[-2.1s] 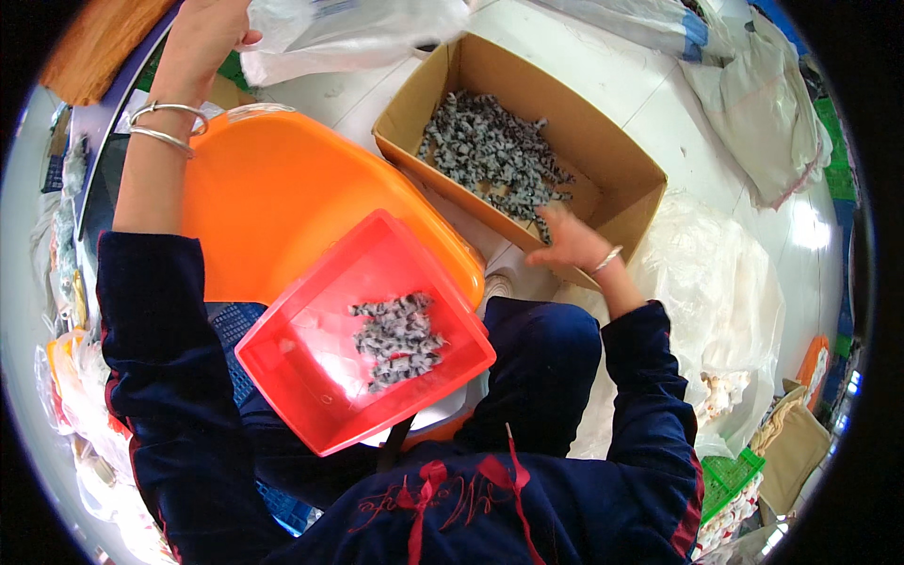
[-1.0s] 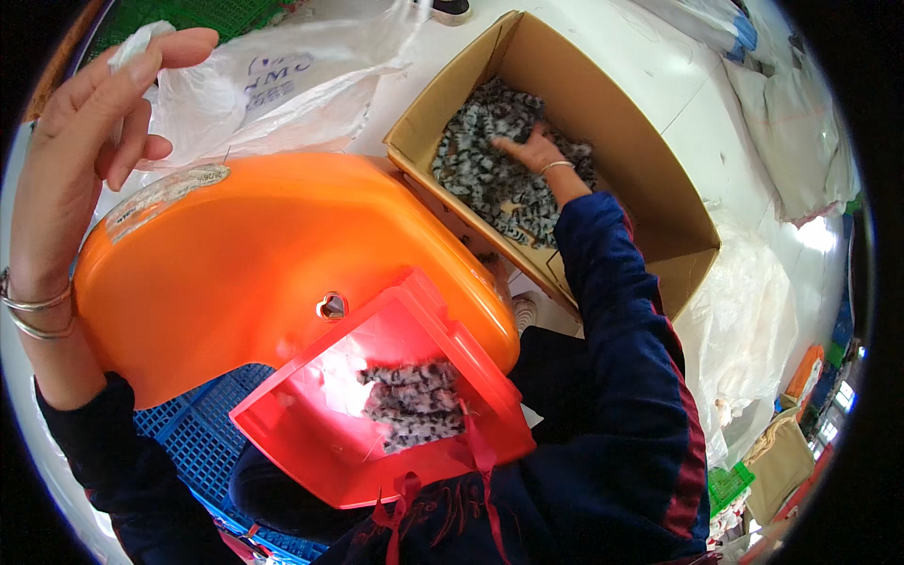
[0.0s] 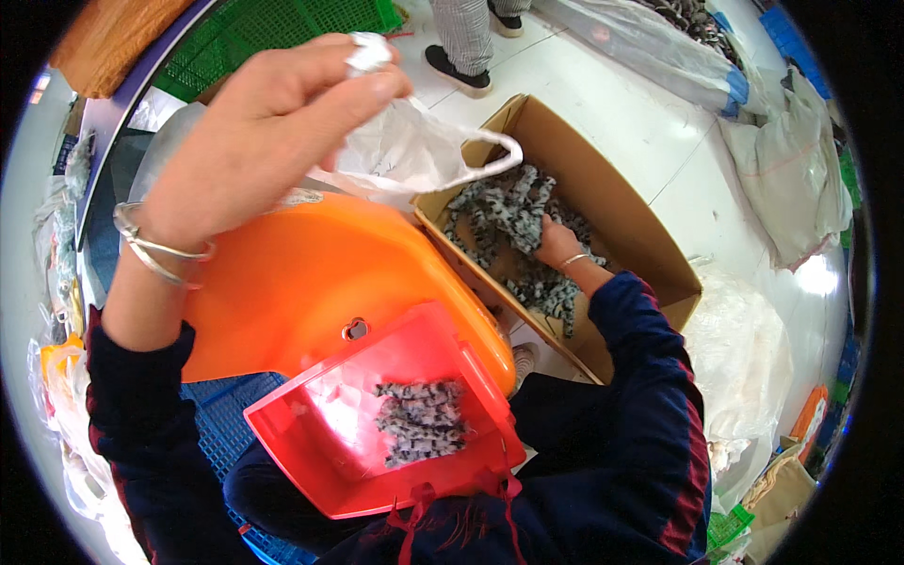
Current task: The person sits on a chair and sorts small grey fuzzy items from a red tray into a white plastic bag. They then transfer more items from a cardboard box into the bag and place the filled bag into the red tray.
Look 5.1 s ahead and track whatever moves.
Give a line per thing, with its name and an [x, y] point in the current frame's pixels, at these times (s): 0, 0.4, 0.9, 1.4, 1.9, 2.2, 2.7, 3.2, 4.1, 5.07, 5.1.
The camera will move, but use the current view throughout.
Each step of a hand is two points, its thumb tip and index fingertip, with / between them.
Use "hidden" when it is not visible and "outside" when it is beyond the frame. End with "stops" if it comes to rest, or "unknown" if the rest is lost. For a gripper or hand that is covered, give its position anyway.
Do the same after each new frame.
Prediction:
white plastic bag: [403, 148] [520, 166] [651, 242] [555, 286] [542, 264] [536, 256] [508, 235] [509, 241] [512, 238] stops
handful of grey fuzzy strips: [511, 209] [670, 212] [741, 258] [567, 214] [517, 257] [513, 248] hidden hidden hidden hidden hidden
handful of grey fuzzy strips: hidden hidden hidden hidden hidden hidden [554, 277] [552, 285] [537, 303] hidden hidden
left hand: [384, 90]/[393, 102] [604, 101]/[592, 125] [661, 215]/[630, 219] [537, 197]/[540, 210] [520, 214]/[516, 218] [501, 258]/[492, 248] [447, 156]/[454, 177] [464, 192]/[465, 201] [455, 179]/[455, 197] [464, 184]/[463, 203] [467, 184]/[465, 203]
right hand: [541, 252]/[546, 218] [650, 244]/[657, 220] [695, 281]/[713, 252] [541, 253]/[552, 212] [548, 283]/[552, 271] [524, 263]/[527, 241] [554, 268]/[583, 245] [550, 263]/[570, 240] [545, 311]/[550, 297] [508, 293]/[510, 265] [505, 288]/[510, 265]

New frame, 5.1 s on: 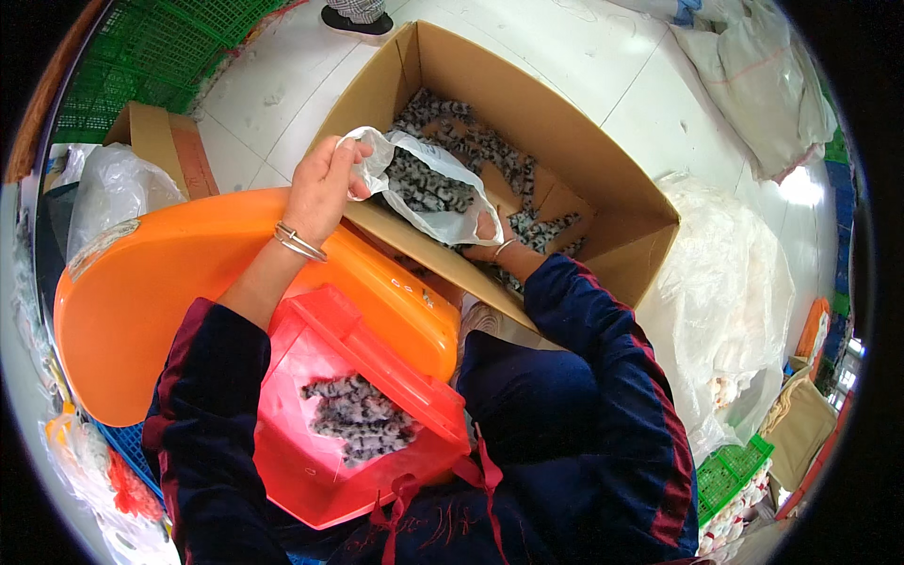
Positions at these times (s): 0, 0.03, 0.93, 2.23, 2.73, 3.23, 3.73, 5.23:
white plastic bag: [427, 188] [428, 187] [431, 190] [415, 194] [428, 205] [426, 209] [427, 209] [410, 126]
handful of grey fuzzy strips: hidden hidden [512, 187] [423, 192] hidden hidden hidden hidden
handful of grey fuzzy strips: hidden hidden [522, 266] [522, 266] [524, 250] [493, 269] [534, 193] hidden
left hand: [348, 141]/[354, 162] [352, 140]/[357, 162] [372, 141]/[387, 158] [371, 184]/[370, 167] [358, 183]/[356, 169] [365, 175]/[364, 156] [367, 157]/[374, 175] [342, 67]/[359, 74]
right hand: [462, 246]/[459, 215] [458, 241]/[459, 215] [531, 214]/[532, 193] [442, 208]/[439, 182] [503, 245]/[542, 217] [487, 271]/[507, 252] [532, 211]/[537, 199] [498, 220]/[514, 182]

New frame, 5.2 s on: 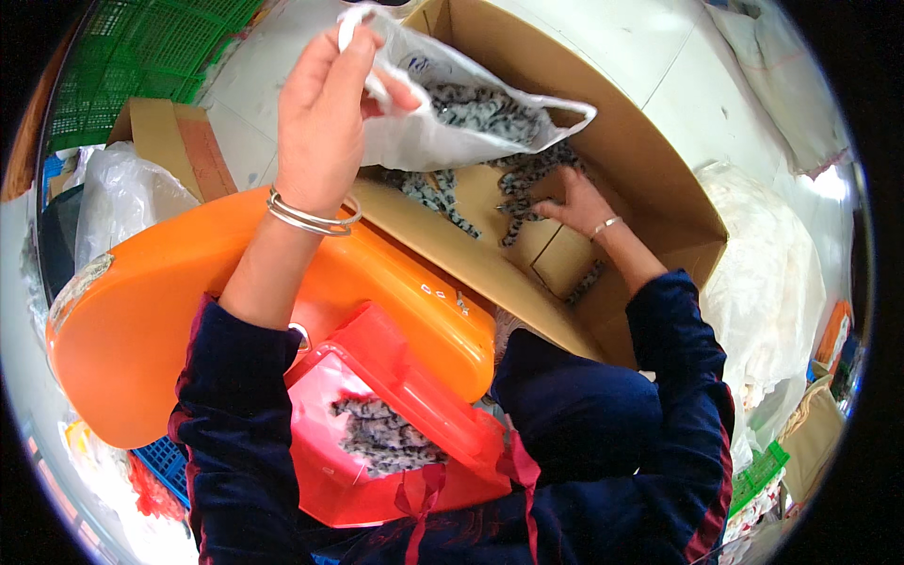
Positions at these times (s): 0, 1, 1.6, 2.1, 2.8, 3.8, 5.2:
white plastic bag: [452, 110] [451, 146] [439, 142] [438, 140] [436, 133] [403, 134] [466, 162]
handful of grey fuzzy strips: [530, 177] [563, 218] [581, 266] [580, 253] [610, 225] [519, 186] [625, 139]
left hand: [361, 36]/[384, 45] [383, 155]/[378, 159] [347, 128]/[357, 130] [347, 127]/[352, 108] [255, 82]/[294, 71] [186, 92]/[236, 69] [289, 122]/[313, 126]
right hand: [539, 210]/[556, 167] [583, 227]/[577, 209] [597, 262]/[594, 258] [600, 266]/[604, 259] [603, 239]/[611, 231] [534, 220]/[538, 209] [656, 138]/[640, 160]

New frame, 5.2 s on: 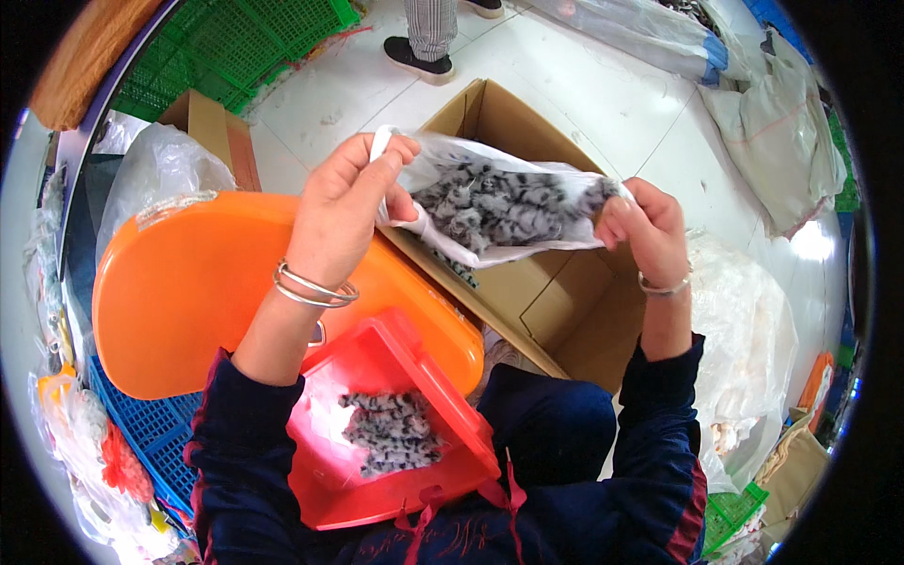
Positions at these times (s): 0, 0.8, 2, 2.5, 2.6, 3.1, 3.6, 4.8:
white plastic bag: [494, 202] [561, 294] [494, 295] [494, 289] [490, 286] [488, 299] [490, 287] [452, 242]
handful of grey fuzzy strips: hidden [457, 205] [461, 195] [452, 212] [450, 213] [432, 224] [465, 187] [486, 257]
left hand: [393, 153]/[404, 160] [495, 330]/[488, 330] [510, 441]/[509, 433] [509, 426]/[509, 417] [510, 422]/[509, 414] [506, 422]/[505, 409] [517, 373]/[511, 365] [472, 292]/[490, 293]
right hand: [616, 197]/[606, 212] [661, 297]/[649, 317] [494, 173]/[496, 162] [459, 179]/[450, 168] [453, 188]/[449, 171] [443, 249]/[446, 212] [487, 200]/[486, 190] [485, 274]/[497, 253]

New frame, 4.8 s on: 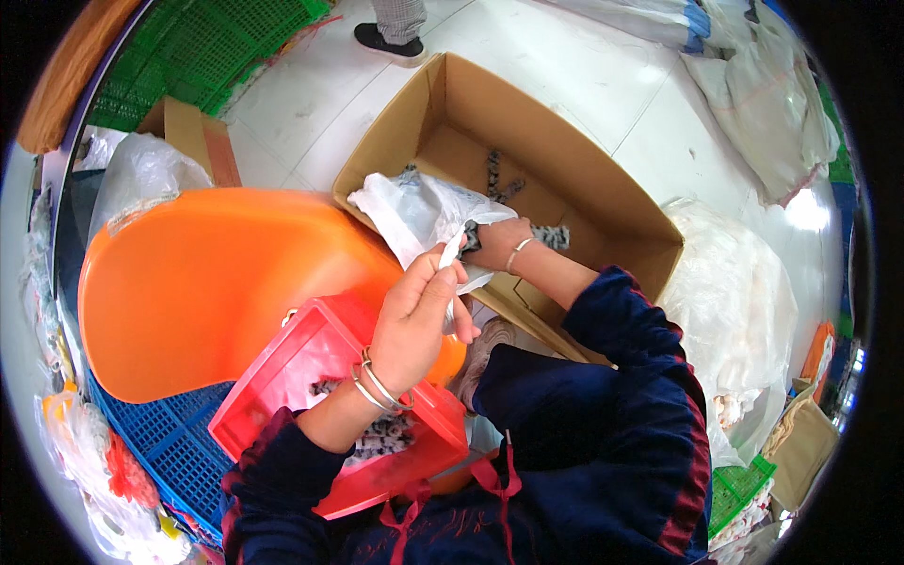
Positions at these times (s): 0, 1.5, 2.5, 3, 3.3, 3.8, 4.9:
white plastic bag: [424, 219] [499, 301] [514, 312] [506, 301] [494, 304] [503, 297] [415, 186]
handful of grey fuzzy strips: hidden [486, 215] [467, 223] [464, 207] [406, 207] [504, 173] [565, 202]
left hand: [447, 270]/[467, 270] [554, 451]/[548, 425] [556, 469]/[557, 459] [554, 458]/[552, 447] [549, 446]/[553, 430] [538, 433]/[542, 424] unknown
right hand: [469, 253]/[481, 231] [492, 181]/[514, 194] [454, 223]/[490, 207] [477, 222]/[482, 210] [418, 207]/[411, 201] [517, 184]/[515, 173] [566, 219]/[572, 208]

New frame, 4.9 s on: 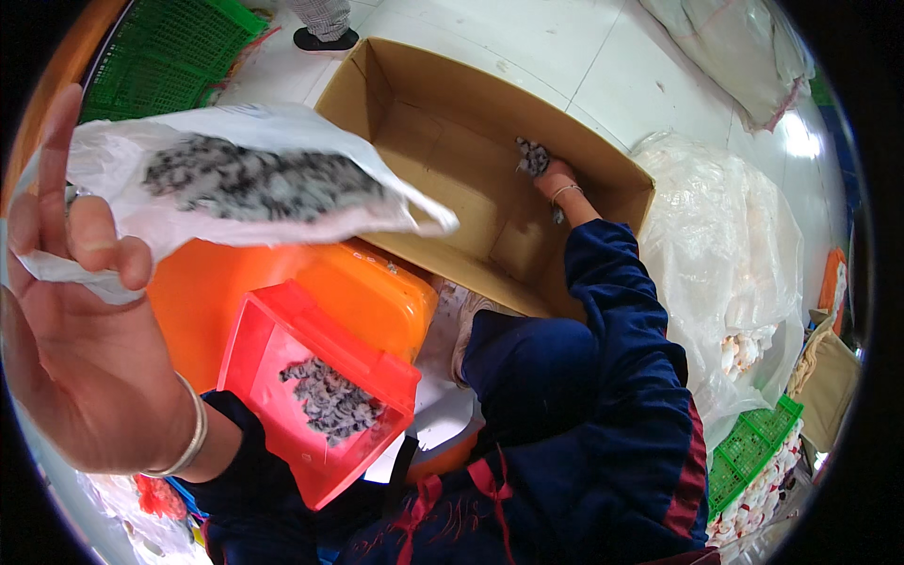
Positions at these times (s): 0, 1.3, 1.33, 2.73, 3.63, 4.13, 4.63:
white plastic bag: [247, 181] outside outside outside [278, 550] outside outside
bundle of grey fuzzy strips: [333, 400] [333, 400] [333, 400] [341, 388] outside [310, 429] [261, 498]
handful of grey fuzzy strips: [533, 158] [263, 488] [261, 491] hidden hidden hidden hidden
left hand: [18, 296]/[61, 145] outside outside outside [232, 537]/[226, 530] outside/[234, 551] outside/[223, 536]
right hand: [536, 175]/[542, 163] [302, 504]/[258, 473] [302, 509]/[254, 475] [355, 366]/[324, 356] outside [287, 402]/[284, 375] [253, 483]/[247, 465]

